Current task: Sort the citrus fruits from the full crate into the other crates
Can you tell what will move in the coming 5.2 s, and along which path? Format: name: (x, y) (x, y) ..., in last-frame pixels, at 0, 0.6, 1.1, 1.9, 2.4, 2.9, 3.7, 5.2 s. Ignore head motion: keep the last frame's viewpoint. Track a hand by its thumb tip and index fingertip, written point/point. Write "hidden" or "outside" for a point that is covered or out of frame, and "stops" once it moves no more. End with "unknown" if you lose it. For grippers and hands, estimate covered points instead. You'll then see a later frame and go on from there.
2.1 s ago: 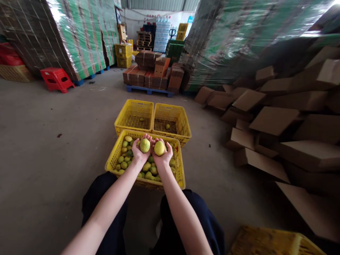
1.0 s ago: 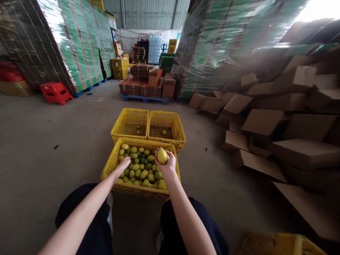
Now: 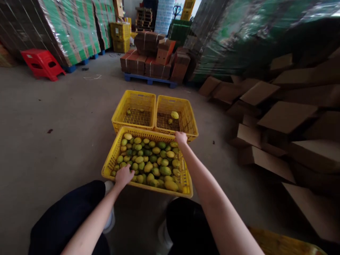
large green citrus: hidden (162, 145) (170, 137) (179, 150) (181, 147) (173, 158) (166, 159) (168, 155)
pale yellow lemon: hidden hidden hidden (137, 155) (149, 126) (154, 146) (147, 147) (150, 145)
left hand: (132, 171)/(131, 167) (131, 171)/(131, 171) (130, 168)/(129, 170) (146, 158)/(143, 155) (152, 126)/(150, 125) (152, 144)/(151, 142) (143, 137)/(151, 146) (157, 147)/(154, 144)
right hand: (173, 130)/(175, 130) (159, 146)/(162, 143) (174, 134)/(169, 133) (182, 148)/(179, 146) (186, 144)/(182, 143) (174, 162)/(173, 150) (170, 148)/(159, 156) (164, 160)/(171, 149)

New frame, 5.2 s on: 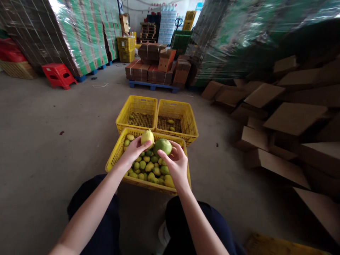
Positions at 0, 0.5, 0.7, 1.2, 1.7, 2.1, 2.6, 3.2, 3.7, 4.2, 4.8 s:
large green citrus: (163, 147) (165, 149) (166, 148) (164, 148) (164, 147) (164, 147) (171, 145) (169, 144) (168, 147) (168, 147) (162, 151)
pale yellow lemon: (147, 139) (145, 139) (145, 140) (146, 140) (149, 145) (150, 144) (150, 143) (150, 141) (151, 145) (152, 144) (148, 146)
left hand: (153, 140)/(151, 139) (147, 137)/(148, 138) (146, 136)/(148, 138) (148, 139)/(148, 138) (155, 154)/(148, 140) (154, 153)/(150, 140) (155, 151)/(149, 139) (154, 149)/(149, 135) (155, 152)/(153, 139) (156, 151)/(152, 137) (149, 138)/(151, 147)
right hand: (158, 151)/(165, 142) (171, 140)/(163, 146) (172, 140)/(162, 147) (165, 146)/(163, 144) (157, 152)/(167, 138) (157, 152)/(169, 141) (177, 144)/(169, 142) (163, 151)/(175, 138) (163, 155)/(175, 144) (161, 154)/(174, 142) (164, 143)/(159, 150)

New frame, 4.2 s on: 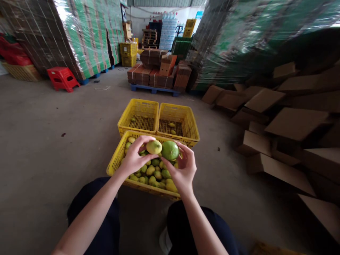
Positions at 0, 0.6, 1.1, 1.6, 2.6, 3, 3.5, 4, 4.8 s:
large green citrus: (170, 150) (164, 155) (166, 149) (168, 148) (165, 158) (166, 156) (166, 156) (170, 150) (169, 151)
pale yellow lemon: (154, 147) (151, 149) (151, 145) (153, 144) (148, 152) (148, 149) (150, 148) (154, 149) (152, 149)
left hand: (158, 154)/(154, 141) (152, 141)/(153, 150) (157, 153)/(151, 142) (154, 147)/(153, 137) (146, 140)/(154, 146) (147, 144)/(152, 146) (148, 141)/(155, 148) (159, 160)/(154, 144) (157, 160)/(153, 143)
right hand: (164, 157)/(177, 146) (166, 147)/(161, 153) (163, 151)/(169, 145) (164, 153)/(173, 144) (168, 146)/(159, 153) (168, 149)/(162, 152) (169, 147)/(159, 153) (161, 155)/(175, 143) (160, 158)/(174, 145)

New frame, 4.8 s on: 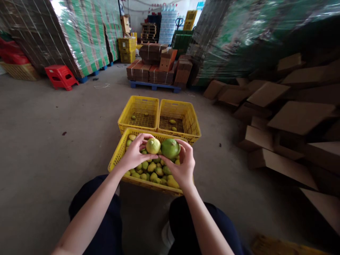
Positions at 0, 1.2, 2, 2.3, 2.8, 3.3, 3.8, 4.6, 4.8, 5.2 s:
large green citrus: (170, 148) (167, 154) (168, 155) (169, 155) (168, 154) (169, 157) (169, 160) (167, 157) (164, 151) (164, 152)
pale yellow lemon: (153, 146) (154, 147) (144, 148) (144, 149) (146, 150) (145, 149) (142, 152) (146, 152) (144, 146) (144, 147)
left hand: (158, 157)/(154, 140) (155, 139)/(156, 142) (139, 138)/(150, 141) (143, 135)/(148, 139) (143, 136)/(155, 140) (140, 139)/(150, 141) (138, 136)/(147, 147) (140, 137)/(150, 144) (138, 140)/(147, 141) (140, 138)/(150, 143)
right hand: (162, 154)/(175, 141) (170, 142)/(166, 146) (174, 140)/(167, 146) (171, 143)/(168, 147) (173, 142)/(168, 146) (171, 145)/(169, 149) (169, 146)/(165, 150) (174, 142)/(166, 145) (170, 146)/(165, 144) (169, 143)/(161, 146)

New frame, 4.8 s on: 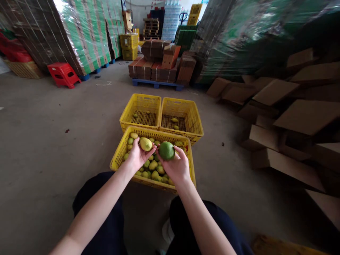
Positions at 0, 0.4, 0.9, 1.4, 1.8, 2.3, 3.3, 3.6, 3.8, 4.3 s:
large green citrus: (166, 150) (166, 150) (169, 150) (172, 144) (171, 143) (169, 143) (167, 143) (168, 143) stops
pale yellow lemon: (146, 145) (146, 145) (150, 145) (153, 141) (154, 140) (154, 140) (154, 138) (157, 139) (157, 139) (150, 137)
left hand: (140, 138)/(149, 139) (141, 137)/(152, 141) (150, 138)/(154, 141) (159, 151)/(152, 133) (156, 149)/(153, 133) (155, 141)/(156, 135) (158, 144)/(153, 134) (159, 148)/(156, 134) (160, 149)/(156, 133) (149, 137)/(151, 137)
right hand: (172, 144)/(167, 142) (171, 142)/(162, 145) (174, 141)/(167, 145) (168, 150)/(171, 139) (166, 153)/(179, 138) (175, 143)/(173, 136) (167, 146)/(170, 143) (166, 147)/(169, 144) (165, 147)/(168, 142) (175, 142)/(168, 142)

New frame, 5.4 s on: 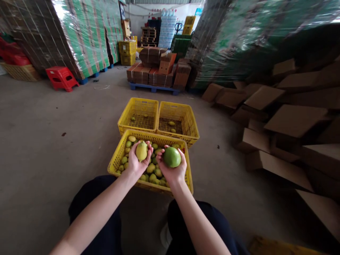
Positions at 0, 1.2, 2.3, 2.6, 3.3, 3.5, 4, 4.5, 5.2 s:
large green citrus: (172, 157) (185, 159) (180, 124) (169, 126) stops
pale yellow lemon: (142, 151) hidden (133, 118) stops
dark green citrus: hidden hidden (163, 148) (163, 148) (156, 151) (167, 153) (168, 159) (171, 151) (171, 145)
large yellow lemon: hidden hidden hidden hidden hidden hidden (138, 157) (147, 150) (151, 142)
right hand: (177, 147)/(167, 146) (190, 150)/(186, 147) (184, 127)/(178, 127) (161, 145)/(162, 144) (155, 156)/(156, 149) (163, 158)/(165, 149) (170, 164)/(167, 153) (166, 155)/(171, 148) (165, 150)/(172, 139)

